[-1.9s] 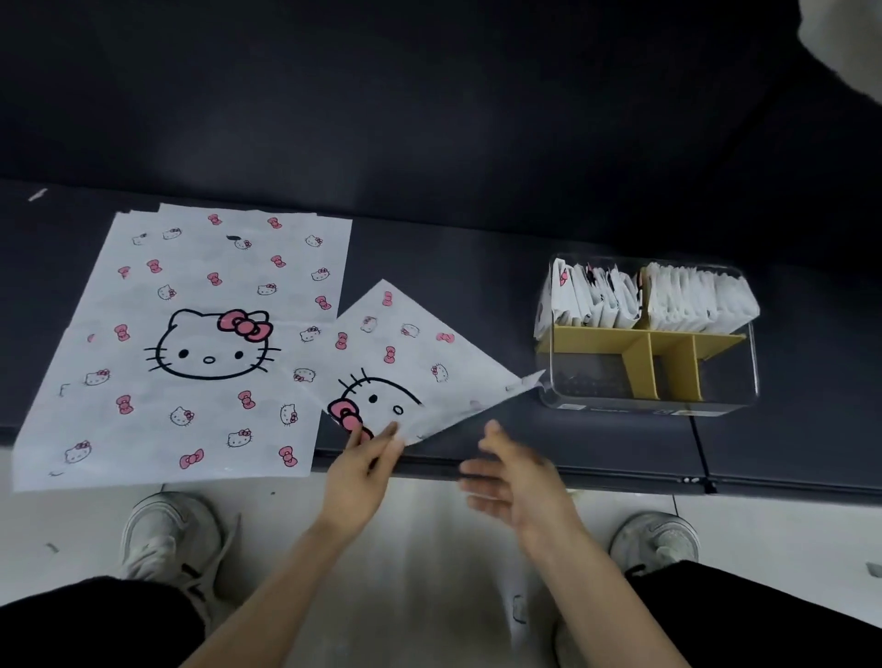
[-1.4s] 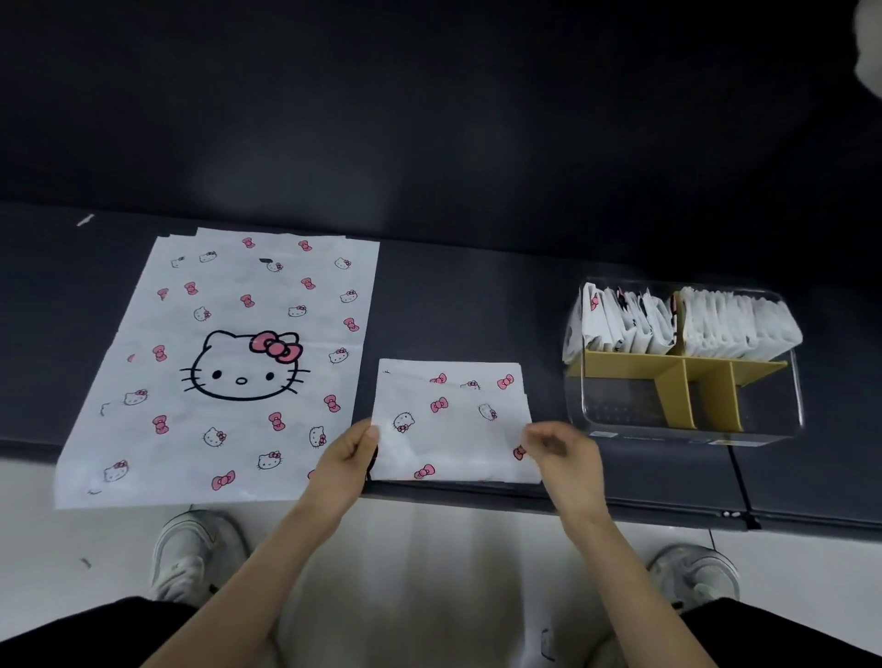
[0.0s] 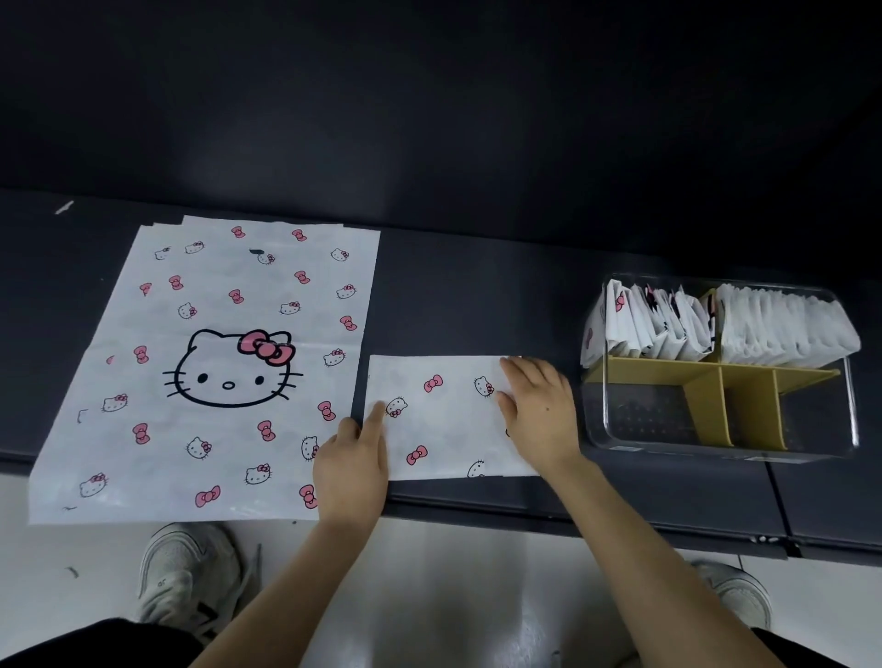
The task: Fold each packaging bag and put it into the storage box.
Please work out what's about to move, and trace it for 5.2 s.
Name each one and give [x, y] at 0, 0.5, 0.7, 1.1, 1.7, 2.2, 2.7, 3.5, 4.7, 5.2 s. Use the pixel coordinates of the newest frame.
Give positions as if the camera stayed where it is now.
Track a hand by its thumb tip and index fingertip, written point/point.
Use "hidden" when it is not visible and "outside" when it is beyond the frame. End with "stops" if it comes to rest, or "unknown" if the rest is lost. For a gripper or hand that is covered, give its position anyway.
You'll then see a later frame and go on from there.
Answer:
white Hello Kitty packaging bag: [449, 417] [452, 419] [452, 417] [450, 418] [447, 419] [450, 426] [460, 465] [468, 453] [465, 449] [452, 448]
left hand: [371, 446]/[376, 416] [363, 433]/[368, 422] [364, 432]/[373, 420] [347, 449]/[366, 422] [427, 429]/[415, 386] [438, 433]/[424, 388] [405, 508]/[459, 458] [427, 470]/[431, 436] [412, 457]/[419, 406] [444, 439]/[435, 413]
right hand: [501, 394]/[507, 377] [485, 383]/[495, 366] [484, 373]/[498, 362] [482, 368]/[494, 357] [440, 422]/[449, 381] [489, 380]/[493, 343] [524, 477]/[531, 471] [497, 445]/[509, 422] [503, 412]/[513, 437] [457, 436]/[456, 412]

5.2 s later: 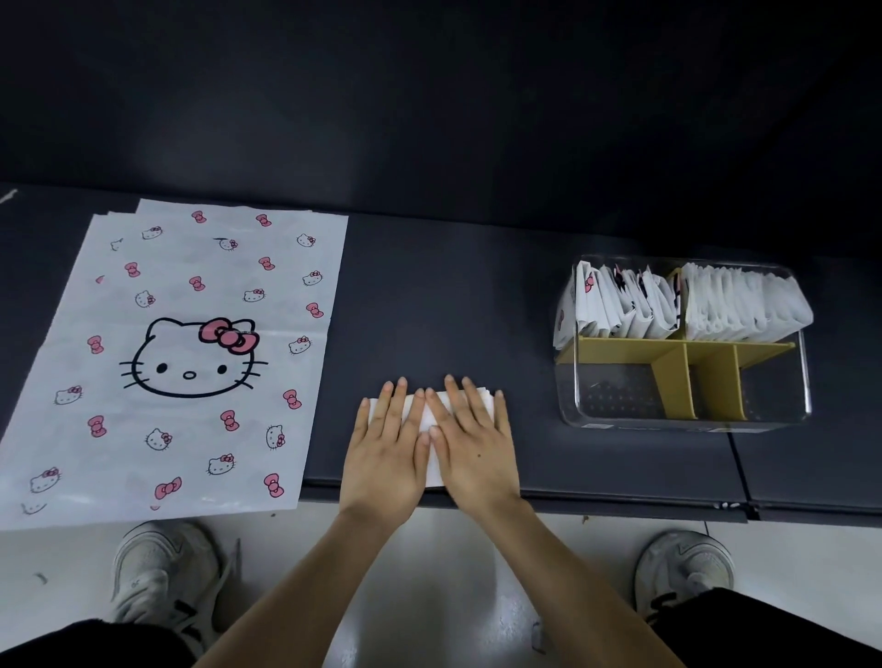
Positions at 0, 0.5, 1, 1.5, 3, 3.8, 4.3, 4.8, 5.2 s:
white Hello Kitty packaging bag: [429, 432] [443, 447] [447, 453] [452, 429] [450, 451] [469, 447] [751, 389] [758, 294] [660, 290]
left hand: [420, 425]/[411, 400] [427, 426]/[420, 397] [433, 476]/[435, 443] [438, 440]/[443, 484] [401, 446]/[401, 451] [466, 425]/[436, 435] [651, 331]/[639, 313] [641, 320]/[628, 313] [628, 320]/[628, 302]
right hand: [433, 421]/[433, 397] [465, 403]/[461, 376] [488, 473]/[497, 471] [496, 428]/[489, 421] [474, 425]/[507, 468] [497, 419]/[497, 424] [803, 380]/[795, 406] [804, 282]/[793, 305] [667, 278]/[684, 311]

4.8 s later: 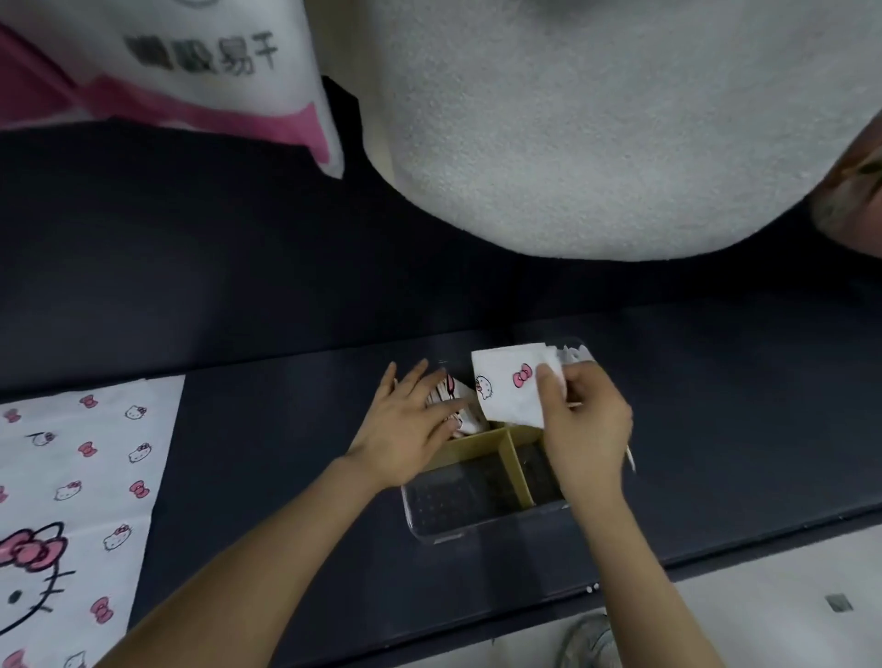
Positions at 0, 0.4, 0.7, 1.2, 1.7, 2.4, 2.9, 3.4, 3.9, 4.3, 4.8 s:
white Hello Kitty packaging bag: [515, 384] [464, 387] [459, 384] [460, 392] hidden hidden hidden hidden hidden hidden hidden
white Hello Kitty packaging bag: [21, 565] [21, 565] [21, 565] [21, 565] [21, 565] [154, 541] [238, 552] [267, 543] [253, 540] stops
left hand: [453, 421]/[453, 411] [442, 423]/[448, 401] [442, 422]/[450, 400] [421, 437]/[434, 416] [59, 650]/[66, 639] outside outside/[2, 642] [63, 611]/[49, 609] [143, 610]/[162, 576] [181, 621]/[184, 575] [197, 628]/[187, 572]
right hand: [544, 366]/[545, 388] [469, 374]/[487, 402] [458, 362]/[482, 381] [465, 384]/[472, 400] [234, 608]/[268, 577] outside [297, 503]/[304, 517] [344, 533]/[347, 538] [333, 512]/[340, 526] [333, 508]/[341, 523] [229, 606]/[246, 566]

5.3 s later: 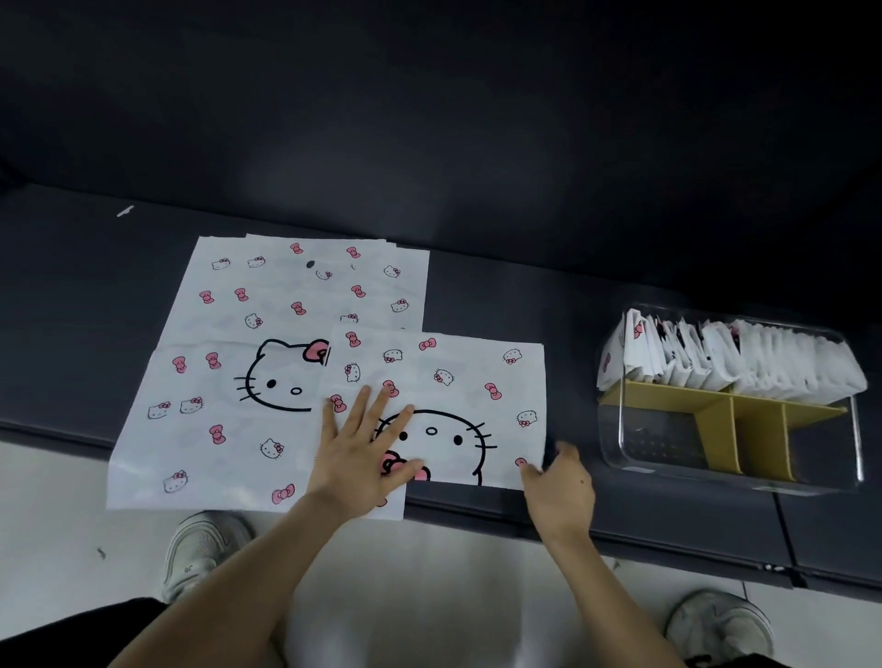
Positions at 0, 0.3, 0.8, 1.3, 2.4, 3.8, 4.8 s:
white Hello Kitty packaging bag: [433, 409] [436, 418] [473, 425] [468, 419] [477, 436] [475, 471] [491, 459]
left hand: [418, 454]/[403, 412] [459, 511]/[463, 461] [412, 441]/[412, 469] [395, 412]/[402, 444] [417, 445]/[429, 406] [471, 510]/[478, 478] [437, 422]/[441, 444]
right hand: [522, 464]/[545, 453] [499, 499]/[504, 501] [530, 463]/[553, 429] [514, 422]/[521, 438] [535, 443]/[540, 473] [520, 469]/[540, 469] [519, 453]/[538, 485]

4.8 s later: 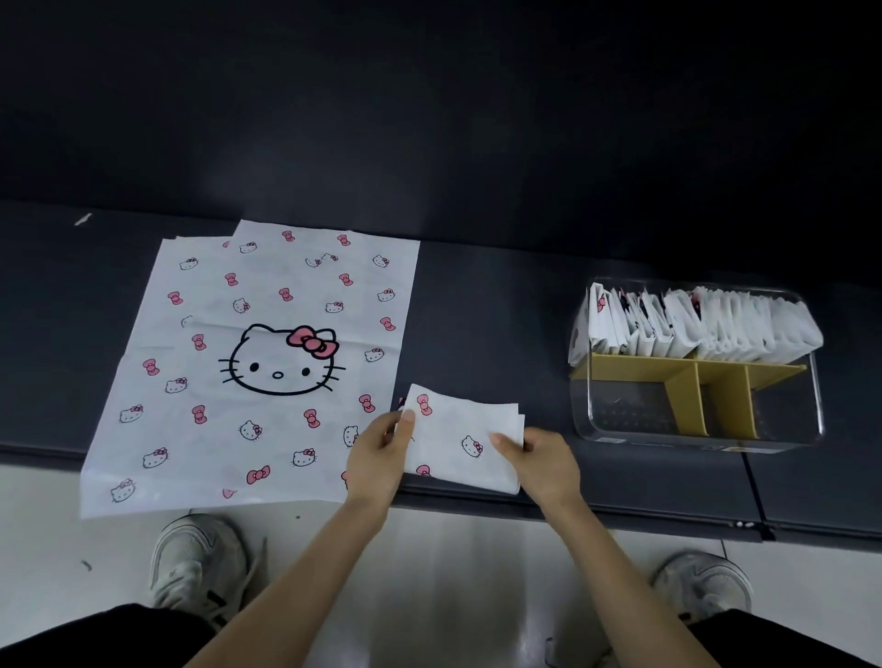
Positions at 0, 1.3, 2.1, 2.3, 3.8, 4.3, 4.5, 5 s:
white Hello Kitty packaging bag: [462, 439] [456, 452] [456, 455] [458, 462] [478, 450] [482, 453] [503, 457] [802, 390]
left hand: [408, 408]/[414, 429] [443, 448]/[428, 414] [444, 452]/[432, 414] [450, 454]/[447, 421] [439, 440]/[417, 421] [464, 425]/[459, 415] [483, 431]/[488, 425] [660, 340]/[670, 329]
right hand: [493, 433]/[513, 461] [490, 435]/[520, 466] [476, 429]/[485, 401] [486, 446]/[498, 446] [505, 452]/[535, 478] [505, 452]/[526, 469] [534, 450]/[530, 428] [856, 390]/[851, 394]

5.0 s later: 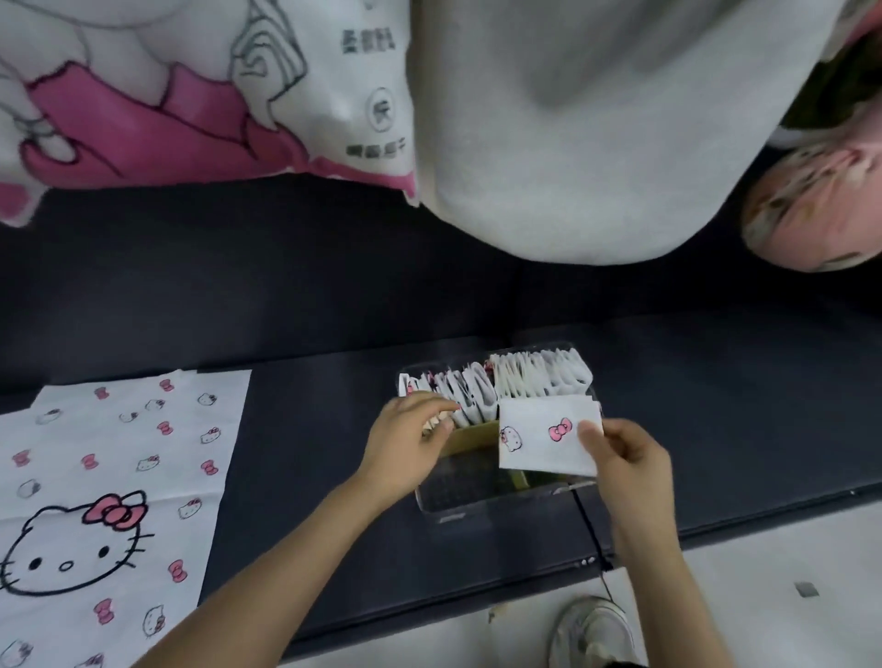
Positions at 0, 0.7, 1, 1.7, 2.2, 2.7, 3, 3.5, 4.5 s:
white Hello Kitty packaging bag: [549, 434] [489, 376] [471, 377] [470, 384] [473, 388] hidden hidden hidden hidden
white Hello Kitty packaging bag: [66, 540] [66, 540] [66, 540] [66, 540] [66, 540] [66, 540] [159, 524] [228, 563] [275, 526]
left hand: [447, 416]/[458, 403] [454, 417]/[459, 407] [452, 420]/[460, 403] [451, 419]/[458, 404] [352, 464]/[363, 450] outside/[59, 609] outside/[147, 654] outside/[47, 651] [165, 577]/[159, 545]
right hand: [583, 423]/[578, 429] [503, 362]/[510, 359] [480, 400]/[485, 387] [472, 387]/[481, 398] [471, 384]/[482, 390] [239, 564]/[261, 521] [182, 656]/[198, 628] [299, 549]/[295, 558] [357, 525]/[361, 504]

